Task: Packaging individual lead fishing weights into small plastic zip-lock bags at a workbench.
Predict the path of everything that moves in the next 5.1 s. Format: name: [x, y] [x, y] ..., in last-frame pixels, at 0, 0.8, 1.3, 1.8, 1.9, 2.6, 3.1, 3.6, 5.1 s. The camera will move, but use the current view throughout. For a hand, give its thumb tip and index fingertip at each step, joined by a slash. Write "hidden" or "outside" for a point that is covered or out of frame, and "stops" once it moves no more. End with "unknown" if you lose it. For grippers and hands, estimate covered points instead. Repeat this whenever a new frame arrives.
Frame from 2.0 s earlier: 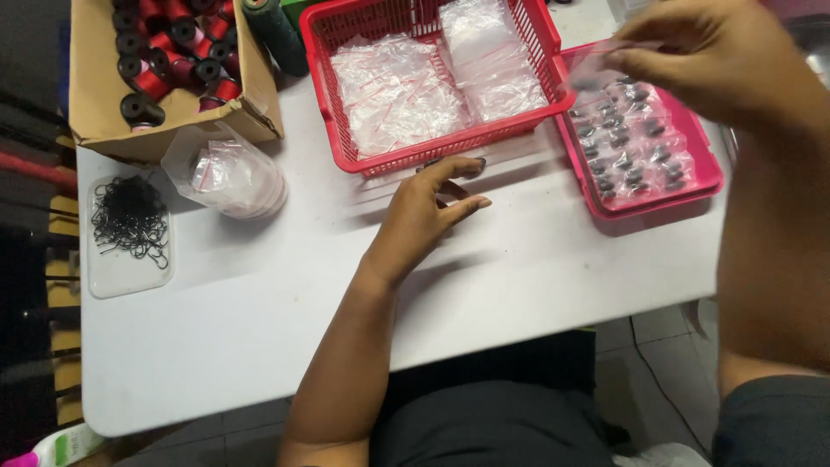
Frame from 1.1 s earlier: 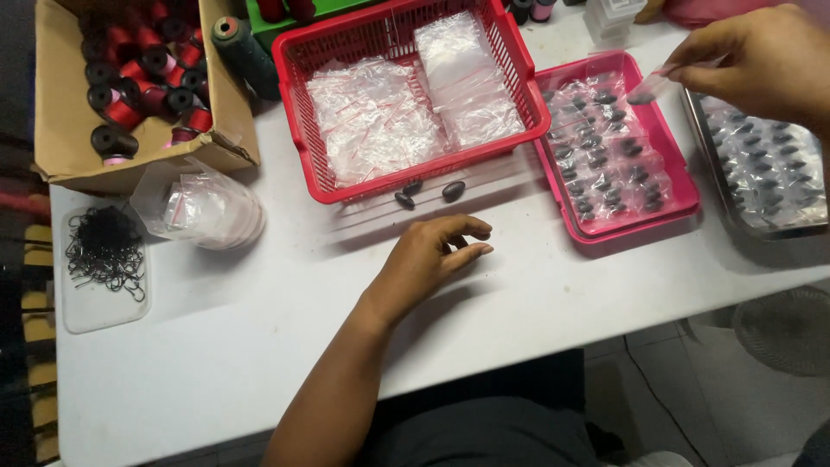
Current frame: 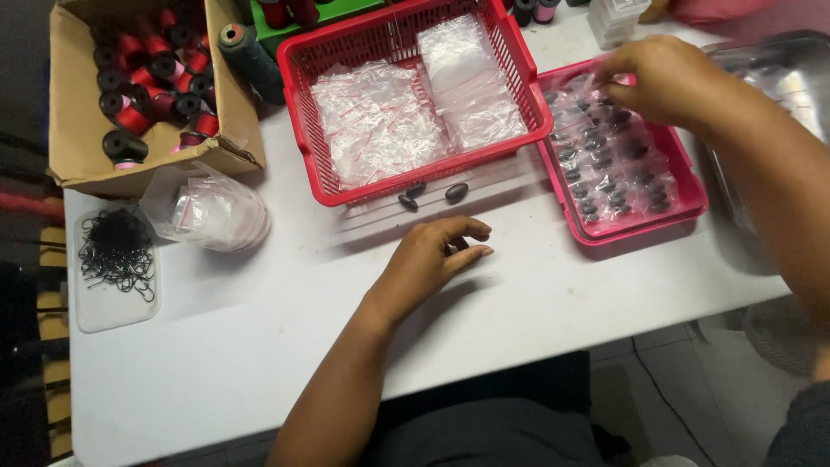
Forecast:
small zip bag with a lead weight inside: [584, 93] hidden hidden hidden hidden hidden hidden hidden [566, 110]
left hand: [487, 252]/[487, 237] [493, 247]/[490, 235] [532, 271]/[537, 261] [539, 281]/[545, 257] [538, 280]/[545, 253] [538, 279]/[543, 254] [538, 285]/[540, 257] [538, 286]/[540, 257] [534, 310]/[536, 257]
right hand: [609, 87]/[600, 82] [562, 114]/[571, 98] [552, 145]/[566, 96] [556, 135]/[552, 94] [554, 135]/[548, 91] [556, 134]/[544, 92] [561, 146]/[552, 101] [560, 150]/[552, 101] [364, 128]/[367, 135]

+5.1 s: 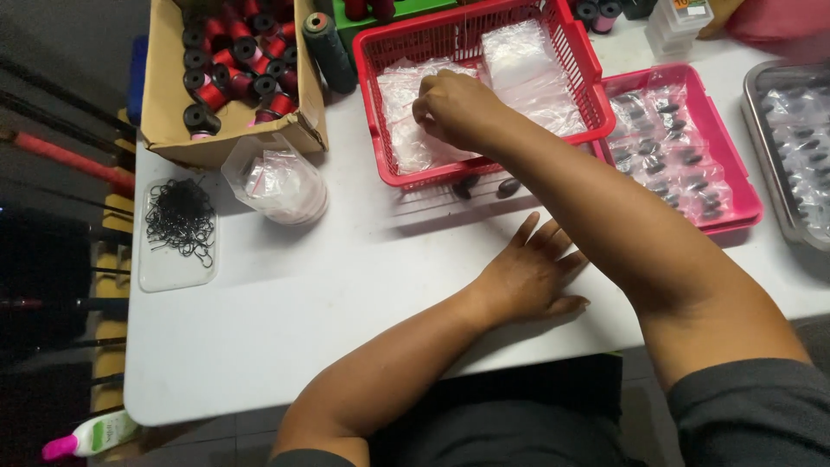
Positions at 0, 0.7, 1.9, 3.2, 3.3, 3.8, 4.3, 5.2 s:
small clear zip bag with red seal: hidden [446, 125] [492, 133] [515, 171] [508, 176] [496, 158] [494, 162] [493, 166]
left hand: [581, 305]/[586, 253] [582, 305]/[585, 254] [460, 125]/[466, 126] [519, 219]/[465, 150] [525, 203]/[495, 169] [476, 165]/[468, 170] [473, 164]/[467, 167] [405, 167]/[407, 141]
right hand: [425, 120]/[426, 127] [428, 115]/[431, 111] [500, 139]/[506, 138] [533, 138]/[537, 167] [538, 138]/[534, 164] [513, 162]/[521, 155] [516, 157]/[528, 144] [527, 155]/[502, 170]

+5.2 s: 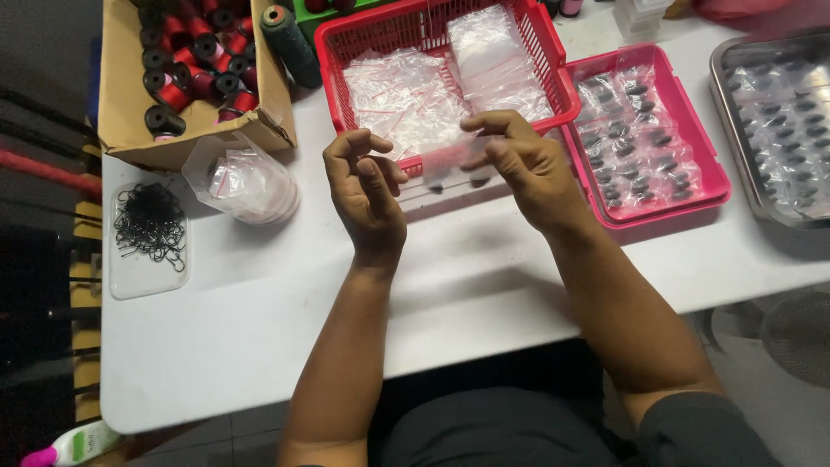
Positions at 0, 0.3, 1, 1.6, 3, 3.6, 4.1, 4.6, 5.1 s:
small clear zip bag with red seal: [454, 157] [465, 140] [457, 165] [456, 165] [408, 161] [388, 156] [381, 159] [390, 160] [392, 158]
left hand: [361, 163]/[366, 135] [369, 165]/[376, 138] [368, 167]/[377, 139] [479, 186]/[451, 137] [427, 163]/[402, 127] [365, 145]/[379, 117] [340, 137]/[388, 116] [347, 137]/[401, 119] [350, 137]/[406, 118]
right hand: [486, 144]/[463, 161] [478, 154]/[461, 161] [494, 138]/[472, 163] [467, 153]/[460, 170] [513, 133]/[462, 135] [445, 187]/[442, 178] [449, 181]/[447, 181] [451, 183]/[449, 184] [454, 189]/[444, 182]

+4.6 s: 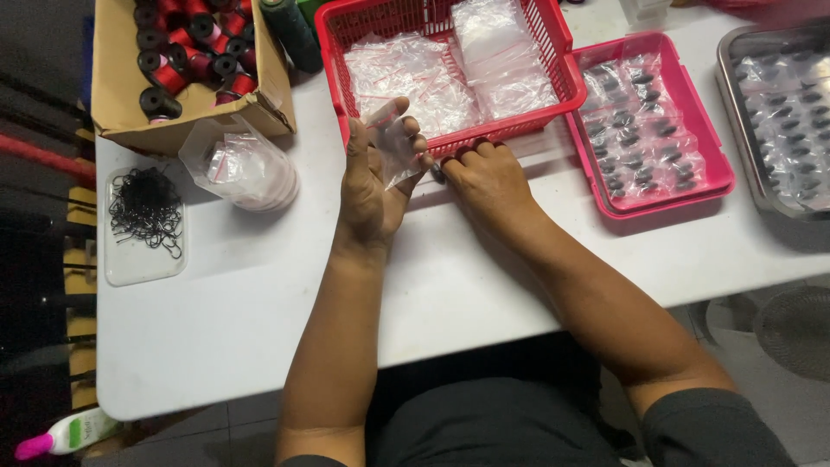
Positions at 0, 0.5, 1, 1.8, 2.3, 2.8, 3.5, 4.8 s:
small clear zip bag with red seal: [393, 145] [395, 143] [400, 141] [437, 164] [448, 171] [454, 173] [460, 175] [467, 170]
dark oval lead fishing weight: hidden hidden hidden [521, 107] [517, 105] [502, 114] [492, 132] [465, 179]
left hand: [350, 121]/[405, 103] [353, 120]/[409, 103] [353, 123]/[413, 104] [413, 136]/[468, 140] [429, 136]/[480, 152] [435, 139]/[487, 157] [438, 141]/[486, 158] [440, 143]/[492, 163]
right hand: [453, 171]/[451, 173] [456, 177]/[447, 170] [433, 202]/[394, 174] [508, 112]/[509, 91] [518, 112]/[524, 95] [512, 117]/[511, 103] [504, 120]/[493, 121] [477, 154]/[478, 154]

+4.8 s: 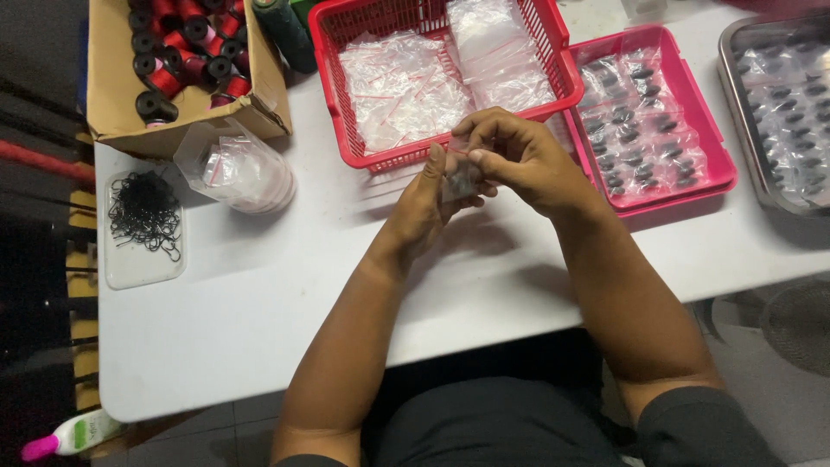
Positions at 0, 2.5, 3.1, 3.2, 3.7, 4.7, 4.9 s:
small clear zip bag with red seal: [460, 170] [487, 114] [492, 116] [491, 116] [503, 106] [511, 106] [510, 106]
dark oval lead fishing weight: [458, 179] [481, 136] [485, 135] [484, 135] [498, 126] [506, 126] [505, 126]
left hand: [433, 143]/[487, 162] outside [648, 432]/[638, 406] [658, 406]/[647, 387] [283, 57]/[270, 88] [223, 78]/[212, 69] [215, 77]/[207, 69]
right hand: [470, 154]/[471, 153] [493, 113]/[490, 115] [495, 111]/[495, 114] [494, 112]/[494, 116] [508, 101]/[507, 107] [518, 101]/[515, 107] [517, 102]/[515, 107]

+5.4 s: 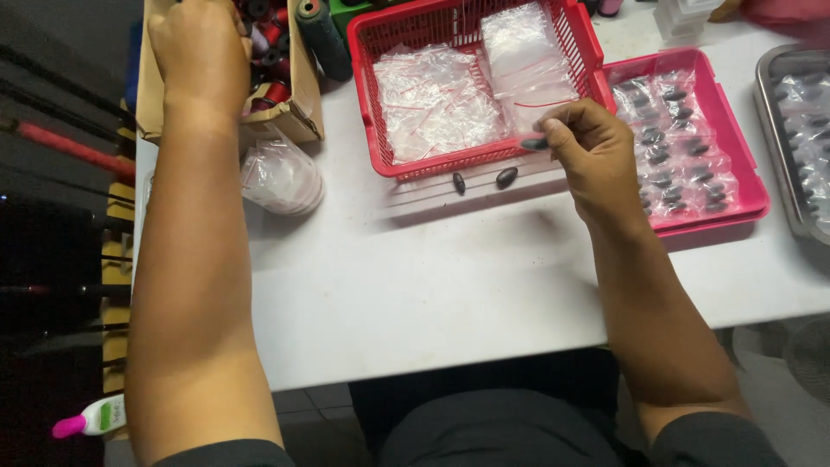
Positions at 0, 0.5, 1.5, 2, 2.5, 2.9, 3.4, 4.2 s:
small clear zip bag with red seal: [539, 126] [542, 121] [547, 124] [501, 152] [476, 163] [472, 162] stops
dark oval lead fishing weight: [534, 144] [536, 137] [541, 141] [502, 171] [475, 174] stops
thread spool with black ends: [317, 38] [399, 1] hidden hidden hidden hidden hidden hidden
left hand: [245, 36]/[236, 31] [308, 17]/[303, 14] [486, 58]/[480, 44] [497, 168]/[492, 157] [462, 168]/[461, 170] [456, 165]/[460, 167] [456, 166]/[457, 168] [462, 179]/[458, 168]
right hand: [546, 122]/[544, 126] [544, 114]/[541, 114] [552, 121]/[550, 122] [503, 149]/[501, 149] [490, 164]/[488, 161] [482, 154]/[482, 161] stops

